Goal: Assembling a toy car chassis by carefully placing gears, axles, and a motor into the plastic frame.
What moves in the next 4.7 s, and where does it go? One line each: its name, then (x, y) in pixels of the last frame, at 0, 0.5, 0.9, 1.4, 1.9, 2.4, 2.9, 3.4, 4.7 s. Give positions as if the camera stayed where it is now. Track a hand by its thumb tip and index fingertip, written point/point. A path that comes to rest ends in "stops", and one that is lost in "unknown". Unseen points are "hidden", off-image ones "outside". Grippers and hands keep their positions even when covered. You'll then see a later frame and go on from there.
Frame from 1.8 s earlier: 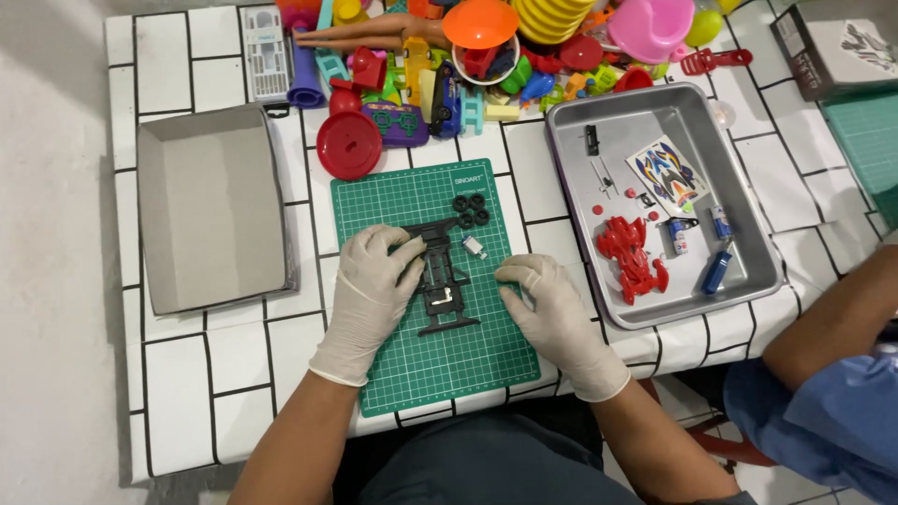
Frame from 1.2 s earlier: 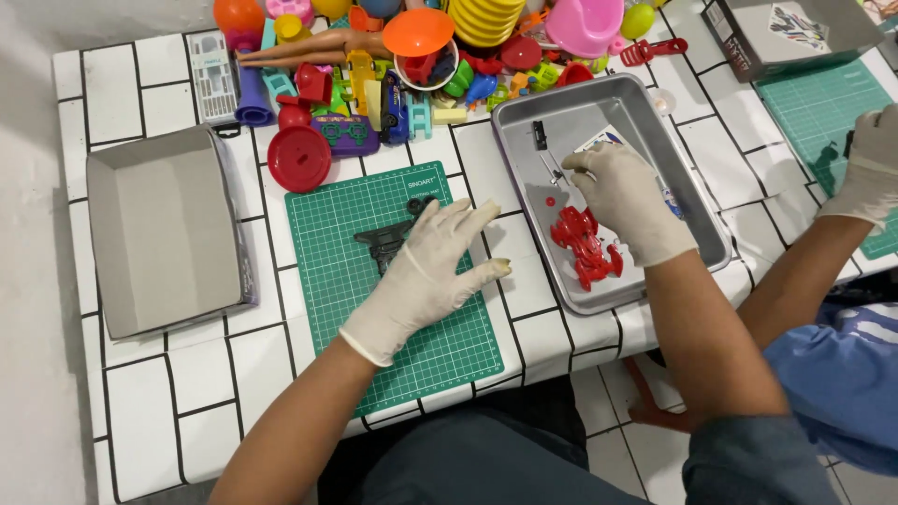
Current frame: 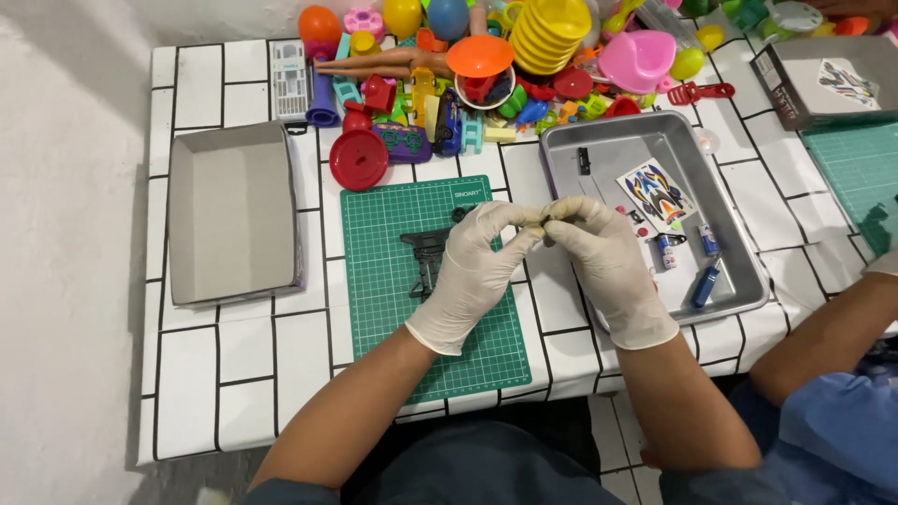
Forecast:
black toy car chassis: (428, 264) (428, 264) (428, 264) (434, 280) (437, 280) (436, 280) (429, 273) (435, 279) (437, 281)
tiny dark gear: (544, 223) (476, 234) (453, 244) (447, 249) hidden hidden hidden hidden hidden
left hand: (548, 235)/(545, 222) (474, 246)/(475, 239) (453, 249)/(454, 247) (418, 259)/(395, 238) (422, 264)/(412, 257) (423, 266)/(414, 252) (422, 261)/(408, 242) (430, 268)/(418, 245) (430, 269)/(425, 244)
right hand: (542, 227)/(547, 216) (477, 243)/(480, 231) (455, 253)/(455, 244) (455, 256)/(452, 249) (450, 256)/(450, 250) (451, 259)/(451, 253) (450, 243)/(450, 240) (446, 255)/(445, 250) (440, 253)/(444, 251)

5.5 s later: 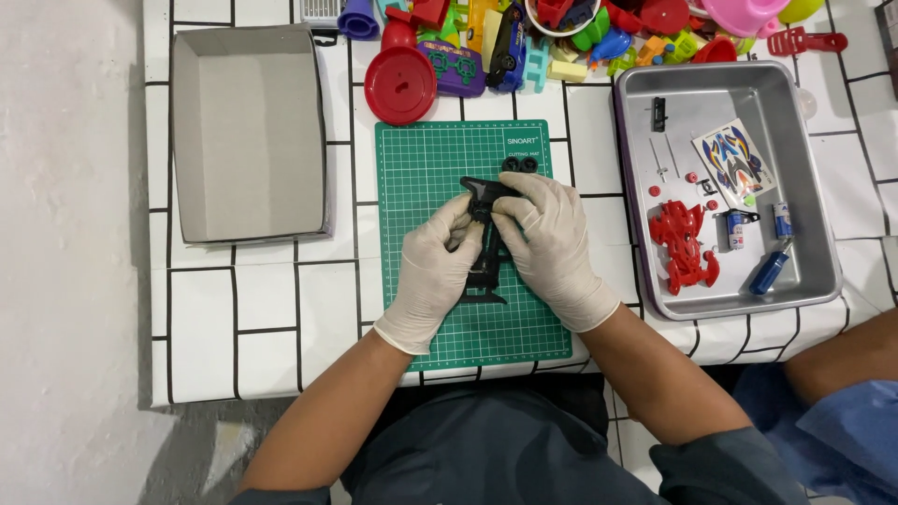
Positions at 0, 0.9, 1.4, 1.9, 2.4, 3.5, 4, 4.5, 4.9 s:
left hand: (482, 227)/(483, 195) (484, 226)/(485, 194) (484, 223)/(477, 190) (477, 211)/(479, 203) (471, 211)/(476, 213) (465, 209)/(461, 201) (463, 228)/(466, 204) stops
right hand: (495, 209)/(501, 208) (497, 209)/(501, 209) (499, 217)/(494, 195) (494, 224)/(493, 183) (491, 225)/(487, 192) (493, 228)/(491, 192) (489, 225)/(487, 195) stops

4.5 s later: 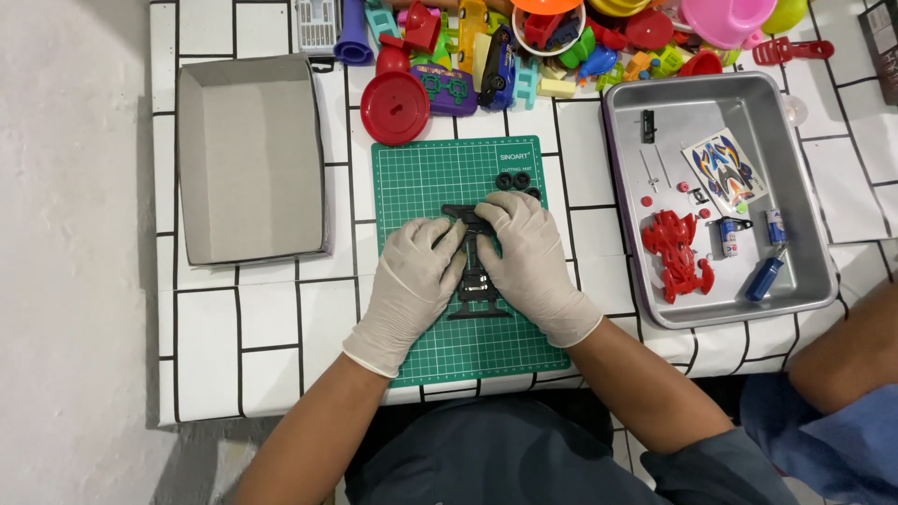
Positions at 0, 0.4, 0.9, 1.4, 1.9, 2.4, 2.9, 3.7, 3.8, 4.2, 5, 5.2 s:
black toy car chassis: (473, 261) (472, 262) (483, 265) (496, 282) (496, 282) (496, 282) (496, 282) (496, 282) (496, 282) (483, 271) stops
black plastic gear cover: (647, 126) (647, 126) (647, 126) (647, 126) (650, 126) (583, 207) (532, 249) (499, 229) (490, 226) (484, 222) (476, 220) (476, 220)
left hand: (463, 249)/(466, 225) (464, 250)/(464, 223) (468, 246)/(464, 217) (485, 250)/(463, 203) (487, 229)/(479, 214) (551, 229)/(553, 191) (528, 244)/(523, 211) (493, 242)/(496, 225) (479, 230)/(482, 217) (474, 228)/(476, 215) (465, 232)/(466, 222) (463, 231)/(465, 223)
right hand: (483, 238)/(479, 211) (483, 236)/(479, 210) (486, 238)/(486, 212) (661, 194)/(668, 200) (660, 132)/(657, 128) (592, 214)/(584, 199) (553, 261)/(543, 245) (512, 242)/(503, 234) (504, 240)/(496, 221) (498, 233)/(492, 217) stops

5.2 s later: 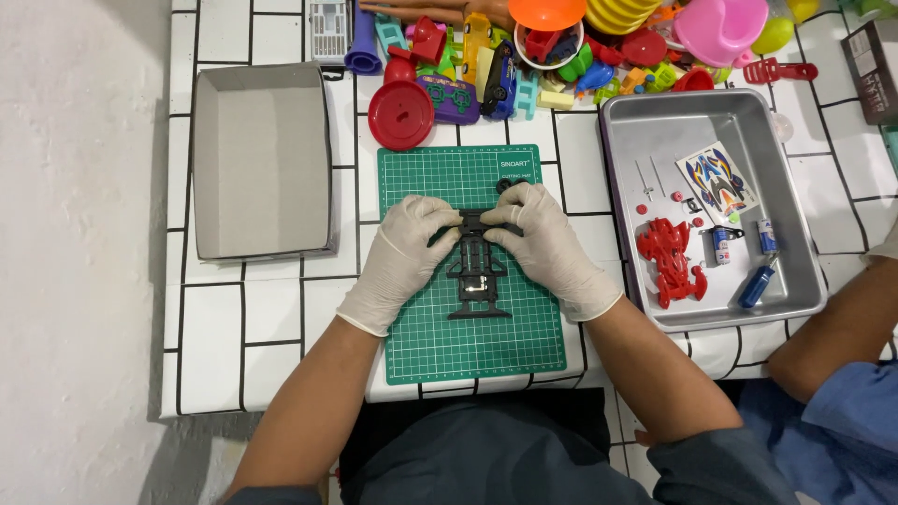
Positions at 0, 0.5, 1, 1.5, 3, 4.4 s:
black toy car chassis: (477, 265) (477, 264) (476, 263) (475, 262) (496, 300) (512, 308)
black plastic gear cover: (473, 220) (471, 222) (473, 222) (472, 221) (502, 261) (517, 263)
left hand: (460, 230)/(463, 223) (460, 230)/(460, 227) (461, 229)/(459, 226) (458, 227)/(457, 230) (488, 263)/(482, 252) (508, 296)/(504, 261)
right hand: (488, 234)/(485, 222) (488, 231)/(484, 221) (488, 233)/(488, 226) (487, 231)/(490, 227) (571, 274)/(577, 252) (531, 283)/(533, 260)

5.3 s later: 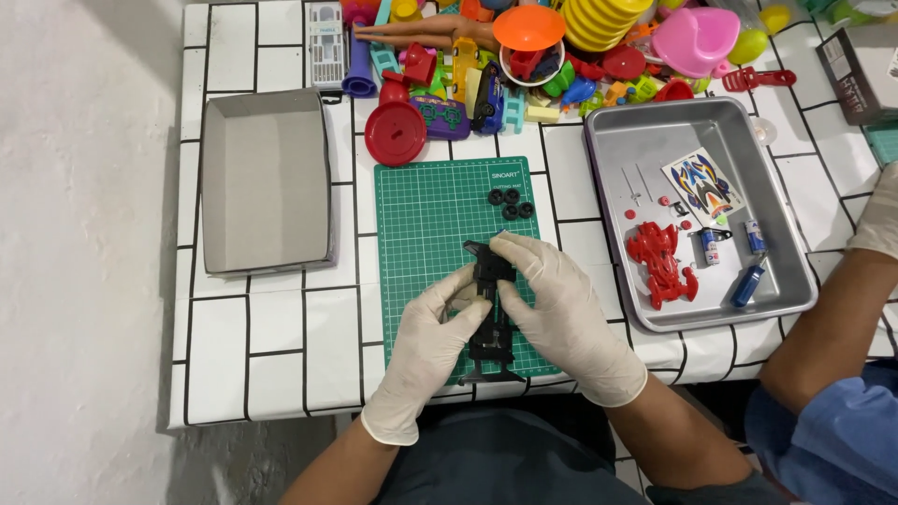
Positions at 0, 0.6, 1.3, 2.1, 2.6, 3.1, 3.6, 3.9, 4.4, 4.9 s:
black toy car chassis: (491, 310) (485, 306) (480, 302) (466, 288) (466, 284) (474, 281) (477, 282) (471, 282) stops
black plastic gear cover: (491, 268) (483, 264) (476, 262) (457, 251) (460, 246) (475, 244) stops
left hand: (489, 305)/(482, 266) (479, 298)/(473, 261) (475, 298)/(466, 260) (436, 195)/(433, 176) (443, 209)/(439, 195) (462, 248)/(468, 243) (462, 254)/(464, 250) (432, 225)/(457, 224) (425, 223)/(443, 228) (469, 273)/(466, 229)
right hand: (502, 283)/(491, 241) (493, 282)/(481, 241) (489, 277)/(473, 240) (479, 256)/(459, 235) (481, 257)/(464, 234) (510, 269)/(491, 245) (496, 271)/(483, 248) (523, 246)/(524, 243) (493, 284)/(493, 276) (484, 314)/(477, 285)

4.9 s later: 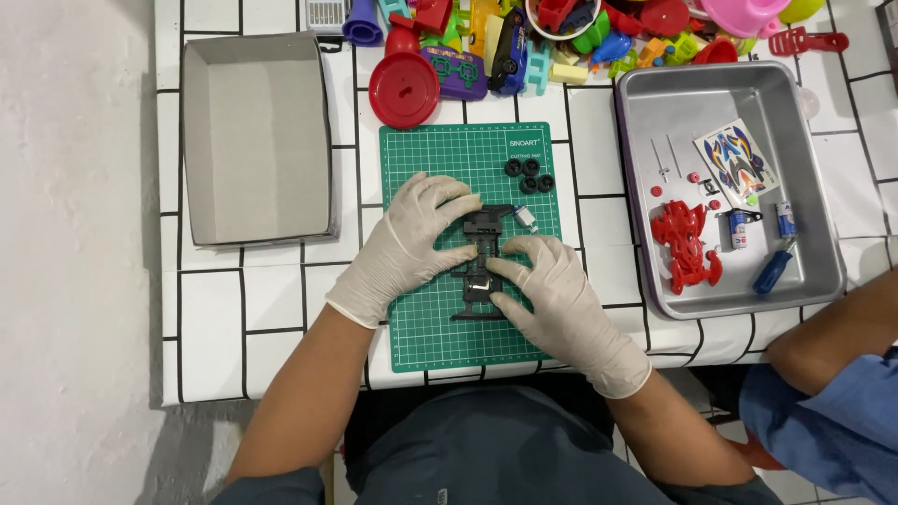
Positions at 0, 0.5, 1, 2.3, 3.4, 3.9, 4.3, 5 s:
tiny silver part: (662, 171) (662, 171) (662, 171) (662, 171) (662, 171) (662, 171) (661, 170) (600, 250)
left hand: (481, 252)/(480, 204) (479, 258)/(479, 205) (478, 257)/(479, 206) (469, 231)/(478, 201) (444, 248)/(453, 135) (458, 213)/(469, 173) (453, 206)/(464, 182) (529, 256)/(524, 222)
right hand: (496, 296)/(491, 266) (498, 293)/(490, 269) (492, 291)/(487, 267) (545, 259)/(549, 238) (541, 240)/(564, 202) (654, 218)/(657, 194) (668, 174)/(664, 169) (604, 253)/(600, 243)

